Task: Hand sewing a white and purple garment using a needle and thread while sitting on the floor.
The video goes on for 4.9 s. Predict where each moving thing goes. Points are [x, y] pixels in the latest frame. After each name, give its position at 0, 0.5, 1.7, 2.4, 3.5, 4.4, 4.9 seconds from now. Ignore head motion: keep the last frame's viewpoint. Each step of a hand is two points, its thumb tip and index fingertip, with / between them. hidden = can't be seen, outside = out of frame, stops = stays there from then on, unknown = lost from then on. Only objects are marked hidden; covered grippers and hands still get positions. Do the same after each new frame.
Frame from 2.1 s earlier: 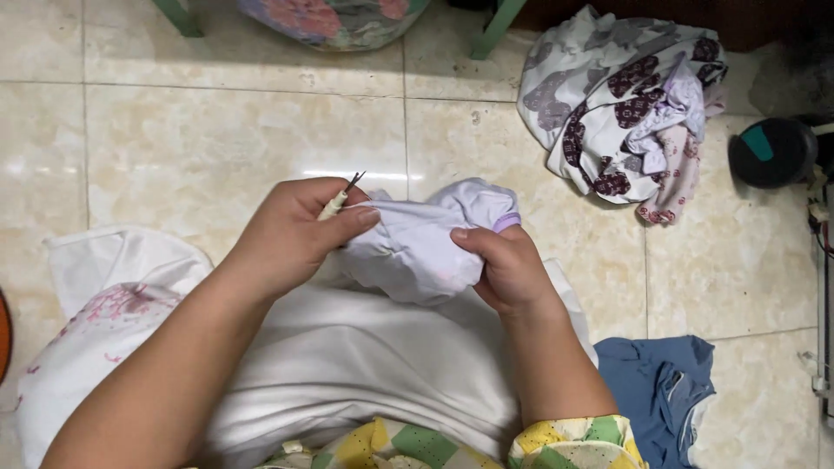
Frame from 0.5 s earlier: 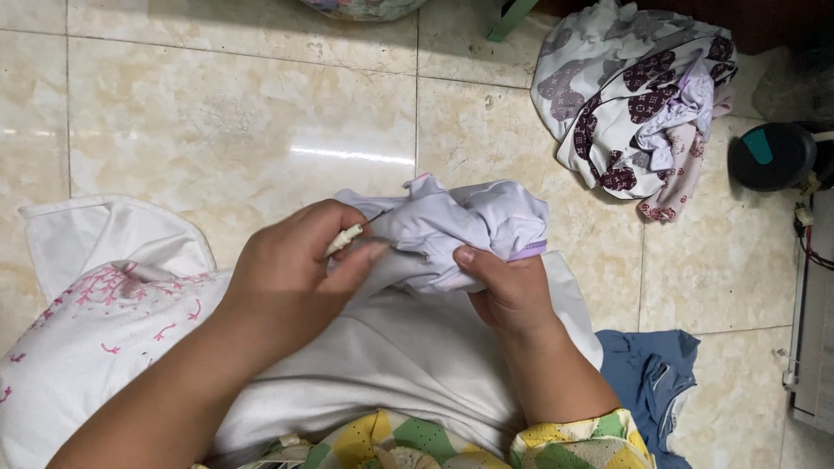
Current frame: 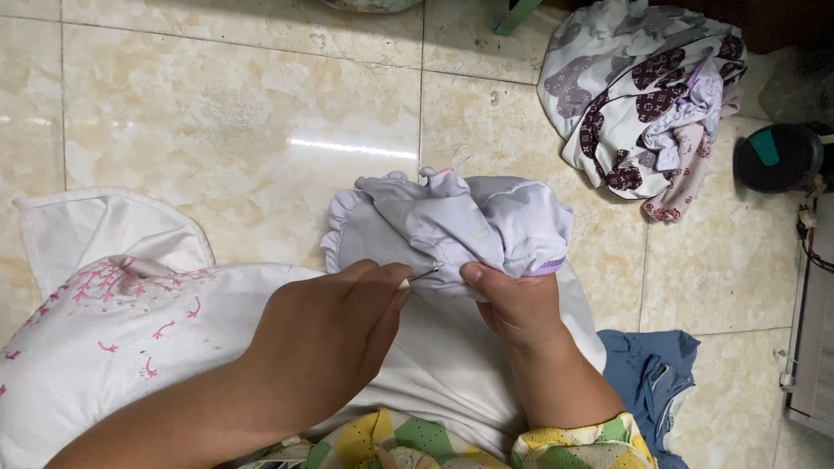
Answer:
cream-handled seam ripper: [408, 280] [410, 279] [389, 301] [405, 260] [409, 280] [399, 274] [400, 271]
left hand: [395, 300]/[407, 275] [400, 297]/[408, 276] [387, 321]/[391, 321] [421, 264]/[433, 246] [399, 300]/[405, 278] [399, 286]/[413, 261] [418, 284]/[416, 290]
right hand: [473, 273]/[487, 213] [466, 280]/[484, 219] [462, 273]/[470, 224] [450, 268]/[460, 209] [468, 276]/[481, 213] [457, 284]/[464, 218] [459, 280]/[462, 233]

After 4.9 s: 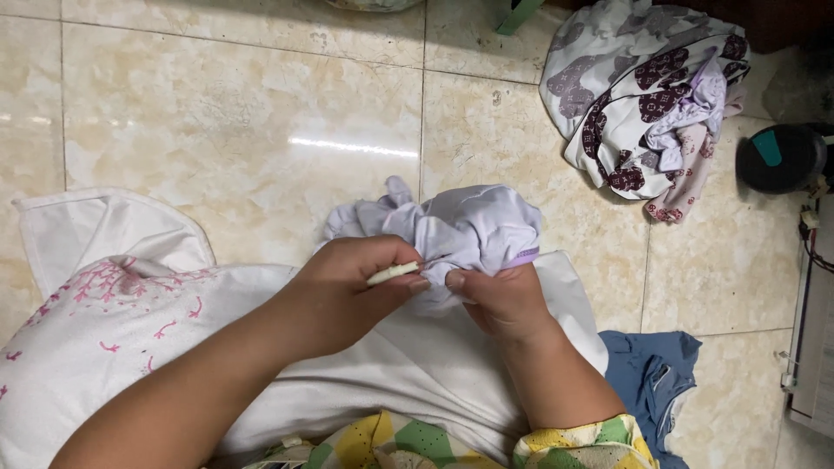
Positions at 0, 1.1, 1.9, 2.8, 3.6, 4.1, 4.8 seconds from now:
cream-handled seam ripper: [397, 271] [308, 227] [349, 216] [413, 284] [410, 283] [414, 271] [409, 275]
left hand: [416, 284]/[414, 290] [347, 251]/[341, 256] [381, 223]/[388, 218] [397, 304]/[408, 278] [400, 299]/[404, 276] [405, 283]/[411, 264] [397, 295]/[408, 268]
right hand: [457, 280]/[459, 233] [471, 256]/[462, 211] [431, 308]/[421, 253] [458, 280]/[460, 219] [452, 280]/[459, 225] [452, 276]/[458, 217] [449, 273]/[455, 225]

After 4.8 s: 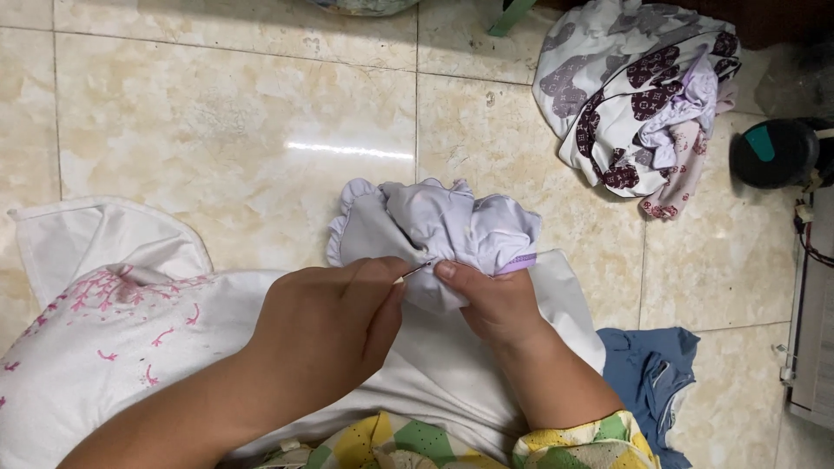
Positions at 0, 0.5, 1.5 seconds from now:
cream-handled seam ripper: [404, 276] [406, 279] [334, 258]
left hand: [393, 296]/[403, 269] [391, 298]/[407, 278] [366, 270]/[371, 273]
right hand: [445, 273]/[451, 225] [441, 278]/[446, 232] [432, 283]/[432, 237]

